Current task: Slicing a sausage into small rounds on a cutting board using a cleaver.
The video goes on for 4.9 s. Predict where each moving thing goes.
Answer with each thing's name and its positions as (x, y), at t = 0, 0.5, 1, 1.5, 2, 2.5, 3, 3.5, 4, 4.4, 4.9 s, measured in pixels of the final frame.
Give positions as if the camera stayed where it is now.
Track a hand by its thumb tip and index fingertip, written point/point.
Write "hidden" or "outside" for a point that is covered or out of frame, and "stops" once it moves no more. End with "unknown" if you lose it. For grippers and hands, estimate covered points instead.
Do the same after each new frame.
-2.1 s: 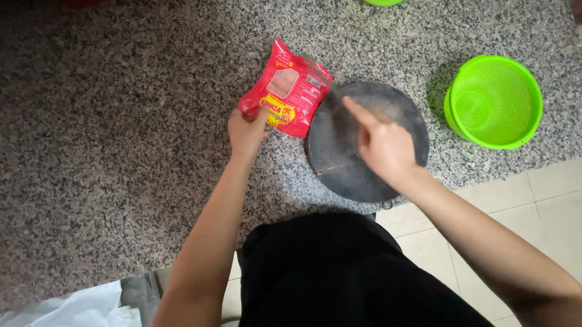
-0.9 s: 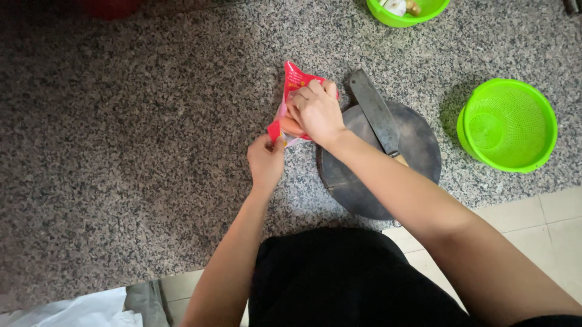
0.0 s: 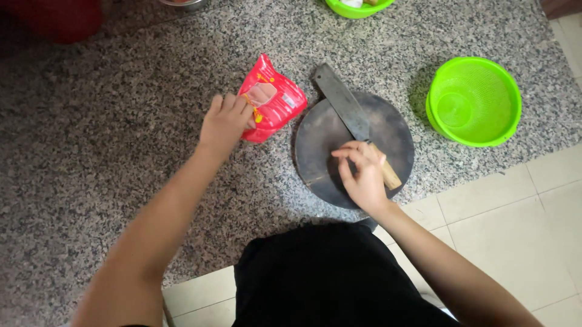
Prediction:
red sausage packet: (269, 100) (238, 82) (244, 90) stops
cleaver with wooden handle: (349, 113) (349, 113) (347, 108) (384, 130) (410, 152) (406, 147) (400, 137) (390, 129) (349, 139) (343, 144) (344, 142)
pink sausage: hidden hidden (244, 106) (332, 150) (342, 145) (352, 143) (348, 145) (332, 150) (330, 146) (337, 142) (342, 137)
left hand: (250, 120)/(245, 110) (237, 106)/(221, 96) (257, 116)/(240, 99) (338, 146)/(342, 144) (343, 151)/(337, 139) (350, 152)/(352, 136) (345, 155)/(342, 138) (332, 159)/(327, 143) (330, 157)/(324, 143) (340, 154)/(335, 131) (349, 142)/(347, 137)
right hand: (342, 160)/(336, 156) (353, 159)/(347, 156) (356, 142)/(354, 133) (388, 170)/(405, 151) (407, 171)/(410, 170) (406, 168)/(414, 166) (409, 163)/(416, 158) (397, 163)/(402, 160) (365, 171)/(370, 170) (366, 182)/(368, 162) (367, 184)/(368, 161)

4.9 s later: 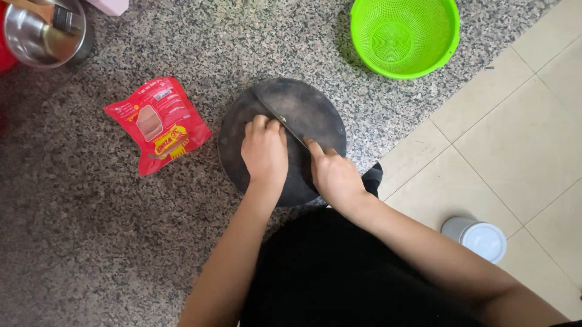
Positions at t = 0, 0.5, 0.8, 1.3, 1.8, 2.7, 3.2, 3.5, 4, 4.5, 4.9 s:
cleaver with wooden handle: (286, 125) (284, 122) (283, 119) (362, 103) (403, 161) (455, 109) (417, 190) (494, 65) (438, 151) (426, 186) (471, 67)
left hand: (282, 128)/(279, 123) (283, 128)/(278, 127) (283, 125)/(280, 124) (284, 127)/(289, 116) (364, 145)/(368, 125) (370, 137)/(376, 114) (370, 134)/(374, 108) (370, 129)/(371, 108) stops
right hand: (317, 162)/(309, 138) (315, 157)/(304, 133) (309, 148)/(301, 127) (374, 132)/(374, 120) (411, 186)/(412, 169) (452, 128)/(453, 116) (424, 208)/(424, 196) (471, 97)/(475, 86) (447, 166)/(438, 159) (436, 199)/(432, 190) (457, 100)/(468, 85)

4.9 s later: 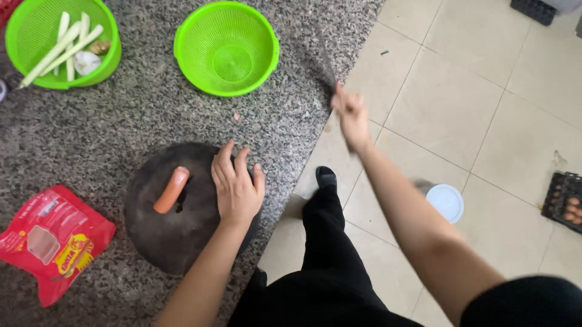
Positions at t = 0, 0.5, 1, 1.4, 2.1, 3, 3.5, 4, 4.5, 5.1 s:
cleaver with wooden handle: (329, 71) (339, 182) (200, 175) (176, 195) (178, 191) (164, 182) (179, 191) (167, 186) (176, 188) (175, 191)
pink sausage: (171, 190) (171, 190) (175, 205) (167, 204) (168, 188) stops
left hand: (257, 164)/(243, 146) (254, 179)/(248, 165) (173, 226)/(147, 216) (167, 217)/(153, 210) (164, 190)/(163, 188) (164, 190)/(166, 189) stops
right hand: (333, 102)/(337, 85) (348, 199)/(341, 201) (230, 208)/(223, 189) (210, 214)/(194, 192) (218, 214)/(200, 191) (202, 201)/(184, 180) (223, 213)/(204, 192) (205, 203)/(188, 184) (217, 207)/(200, 188) (217, 209)/(199, 189)

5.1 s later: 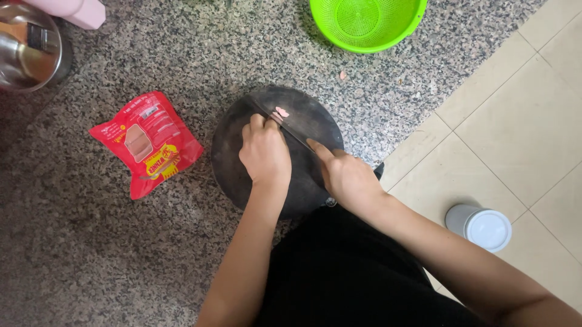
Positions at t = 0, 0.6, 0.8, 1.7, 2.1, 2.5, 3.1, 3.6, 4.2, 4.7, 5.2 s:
cleaver with wooden handle: (289, 131) (276, 119) (285, 124) (288, 132) (279, 123) (282, 122) (290, 129) (295, 134) (289, 129) (274, 118) (293, 133)
right hand: (325, 164)/(313, 138) (307, 148)/(296, 124) (319, 158)/(307, 134) (325, 167)/(312, 139) (310, 151)/(297, 128) (315, 154)/(303, 129) (319, 166)/(312, 139) (328, 167)/(316, 143) (322, 161)/(309, 137) (303, 145)/(292, 125) (327, 164)/(315, 141)

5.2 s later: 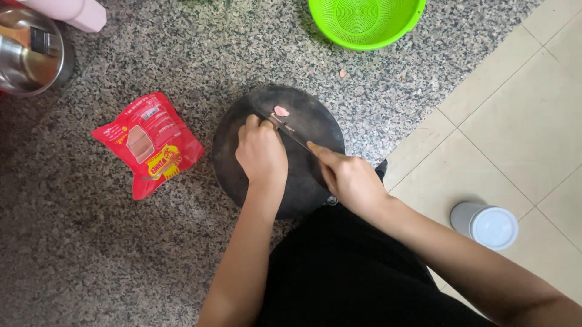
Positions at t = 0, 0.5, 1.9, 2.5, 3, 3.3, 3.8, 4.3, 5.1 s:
cleaver with wooden handle: (289, 134) (292, 134) (294, 137) (279, 124) (274, 120) (299, 129) (294, 136) (279, 125) (292, 134)
right hand: (324, 165)/(312, 141) (327, 164)/(314, 143) (331, 168)/(318, 145) (314, 154)/(302, 134) (308, 149)/(296, 129) (324, 157)/(311, 137) (329, 164)/(316, 145) (315, 154)/(301, 134) (331, 166)/(316, 145)

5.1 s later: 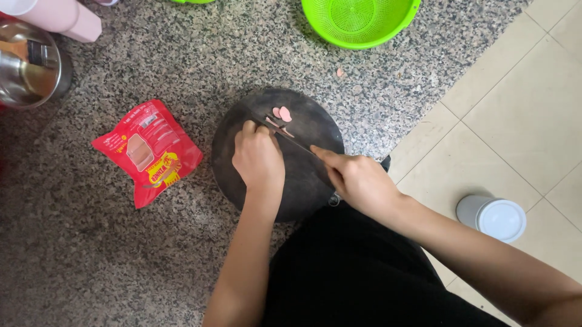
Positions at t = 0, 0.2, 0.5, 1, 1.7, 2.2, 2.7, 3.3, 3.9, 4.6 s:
cleaver with wooden handle: (289, 138) (290, 139) (284, 135) (269, 123) (282, 126) (285, 140) (284, 139) (273, 128) (268, 125) (286, 142)
right hand: (329, 169)/(314, 148) (331, 171)/(316, 150) (323, 162)/(308, 143) (302, 148)/(289, 131) (305, 158)/(299, 132) (317, 177)/(311, 152) (316, 175)/(309, 151) (304, 162)/(297, 140) (294, 153)/(287, 133) (316, 172)/(306, 150)

